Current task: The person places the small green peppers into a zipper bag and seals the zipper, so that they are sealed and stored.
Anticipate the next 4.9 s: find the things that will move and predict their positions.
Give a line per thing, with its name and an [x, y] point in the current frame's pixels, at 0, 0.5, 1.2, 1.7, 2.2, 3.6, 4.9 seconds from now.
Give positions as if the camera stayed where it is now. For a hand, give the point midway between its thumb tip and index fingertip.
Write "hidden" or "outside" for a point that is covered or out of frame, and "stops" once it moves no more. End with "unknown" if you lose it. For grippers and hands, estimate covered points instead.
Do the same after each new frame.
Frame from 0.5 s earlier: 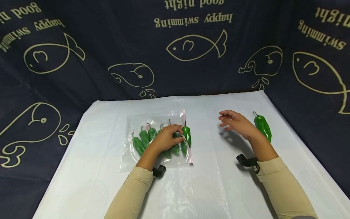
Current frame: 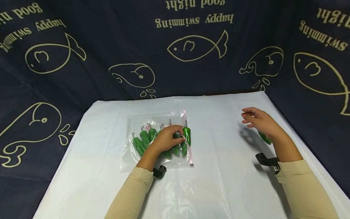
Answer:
green pepper: [266, 137] [266, 137] [266, 137] [262, 130] [262, 130] [250, 124] [218, 133]
right hand: [244, 113] [256, 113] [263, 118] [261, 121] [261, 121] [250, 115] [219, 122]

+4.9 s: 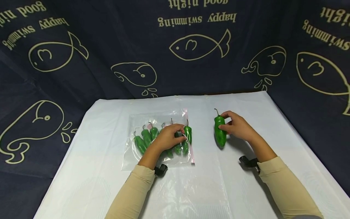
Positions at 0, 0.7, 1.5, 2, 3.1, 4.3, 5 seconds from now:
green pepper: [220, 131] [209, 137] [208, 137] [206, 138] [193, 137] [189, 137] [186, 136]
right hand: [221, 122] [208, 127] [207, 128] [205, 128] [192, 128] [188, 127] [186, 128]

